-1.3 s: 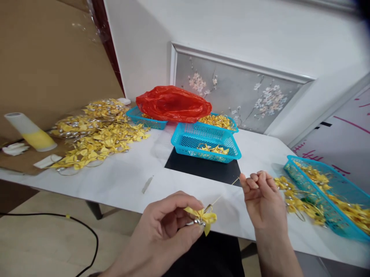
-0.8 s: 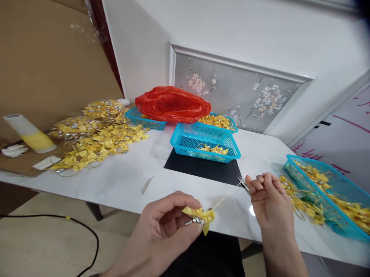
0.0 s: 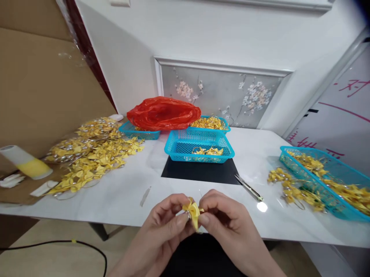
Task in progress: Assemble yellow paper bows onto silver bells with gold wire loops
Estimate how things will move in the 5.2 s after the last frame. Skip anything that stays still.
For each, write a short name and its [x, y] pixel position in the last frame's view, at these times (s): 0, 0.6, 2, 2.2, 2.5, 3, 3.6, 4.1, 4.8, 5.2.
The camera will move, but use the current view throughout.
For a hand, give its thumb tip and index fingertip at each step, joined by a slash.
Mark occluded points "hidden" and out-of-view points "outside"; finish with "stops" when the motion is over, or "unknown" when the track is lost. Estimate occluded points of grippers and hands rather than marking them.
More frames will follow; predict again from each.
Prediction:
yellow bow with silver bell and gold loop: [193, 212] [196, 214] [192, 196] [188, 196] [182, 197] [183, 202] [185, 203] [186, 204] [188, 197] [185, 198]
sewing needle with yellow thread: [218, 181] [201, 178] hidden hidden hidden hidden hidden hidden hidden [220, 193]
left hand: [189, 212]/[190, 204] [192, 204]/[196, 192] [193, 195]/[201, 207] [191, 198]/[196, 211] [184, 202]/[188, 216] [179, 199]/[180, 219] [181, 199]/[181, 214] [186, 199]/[188, 212] [187, 200]/[187, 210] [184, 194]/[181, 206]
right hand: [198, 213]/[198, 223] [201, 193]/[197, 202] unknown

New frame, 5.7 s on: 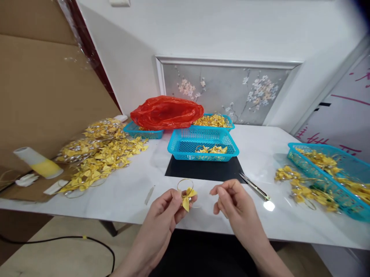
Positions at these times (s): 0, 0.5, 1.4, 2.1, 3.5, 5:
yellow bow with silver bell and gold loop: [188, 197] [191, 200] [189, 198] [189, 194] [198, 210] [180, 192]
sewing needle with yellow thread: hidden hidden hidden hidden [224, 192] [243, 204]
left hand: [183, 190]/[186, 205] [187, 196]/[187, 212] [187, 192]/[189, 203] [191, 196]/[193, 207] [196, 207]/[197, 210] [183, 188]/[166, 193]
right hand: [219, 186]/[218, 190] [195, 204]/[196, 199] [197, 201]/[190, 208] [200, 201]/[194, 208] [224, 200]/[215, 201] [241, 216]/[231, 220]

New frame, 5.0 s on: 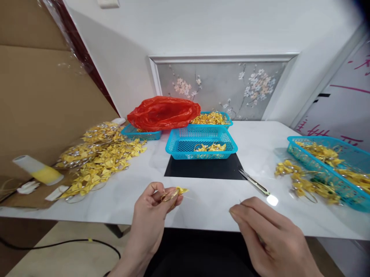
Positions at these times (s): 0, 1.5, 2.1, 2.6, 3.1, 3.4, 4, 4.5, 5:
yellow bow with silver bell and gold loop: [178, 192] [199, 196] [198, 196] [199, 197] [200, 198] [200, 198] [195, 193] [202, 194] [203, 194]
metal thread snips: [255, 182] [249, 184] [217, 203] [217, 200] [215, 201] [215, 201] [241, 172] [251, 184] [251, 184]
sewing needle with yellow thread: [240, 202] [237, 199] [222, 204] [206, 208] [209, 210] [209, 211] hidden hidden hidden
left hand: [180, 188]/[164, 195] [195, 194]/[186, 185] [198, 193]/[191, 184] [199, 196]/[193, 188] [201, 198]/[196, 192] [200, 197]/[196, 192] [193, 191]/[189, 186] [197, 198]/[196, 187] [195, 201]/[196, 185]
right hand: [239, 214]/[229, 219] [248, 190]/[244, 196] [221, 203]/[215, 194] [219, 197]/[215, 191] [217, 198]/[214, 193] [217, 198]/[213, 194] [244, 177]/[238, 169] [212, 197]/[208, 191] [215, 188]/[210, 195]

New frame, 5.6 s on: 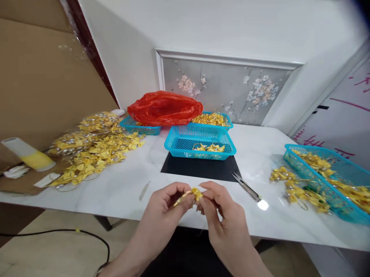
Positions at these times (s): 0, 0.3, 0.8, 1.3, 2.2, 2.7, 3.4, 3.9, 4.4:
yellow bow with silver bell and gold loop: [194, 195] [190, 196] [194, 199] [198, 210] [196, 204] [197, 211] [194, 214] [189, 213] [128, 213]
left hand: [197, 193]/[197, 202] [190, 193]/[190, 196] [180, 203]/[199, 196] [192, 205]/[194, 202] [200, 207]/[194, 202] [194, 206]/[194, 188] [198, 216]/[196, 200] [179, 204]/[186, 190] [126, 201]/[130, 195]
right hand: [205, 198]/[199, 191] [202, 206]/[199, 194] [197, 204]/[191, 211] [203, 200]/[197, 213] [206, 208]/[205, 189] [203, 209]/[200, 190] [198, 203]/[194, 189] [196, 201]/[193, 189] [140, 205]/[133, 206]

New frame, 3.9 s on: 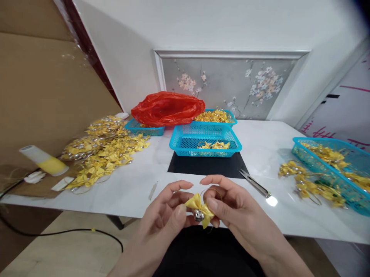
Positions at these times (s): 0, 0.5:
yellow bow with silver bell and gold loop: [199, 210] [141, 212]
left hand: [189, 202]/[195, 188] [138, 200]/[141, 195]
right hand: [206, 198]/[202, 187] [151, 204]/[145, 205]

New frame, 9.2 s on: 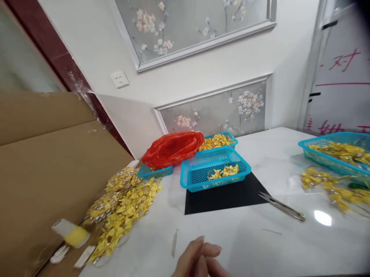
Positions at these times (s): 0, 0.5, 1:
sewing needle with yellow thread: [272, 232] [272, 232] [264, 224]

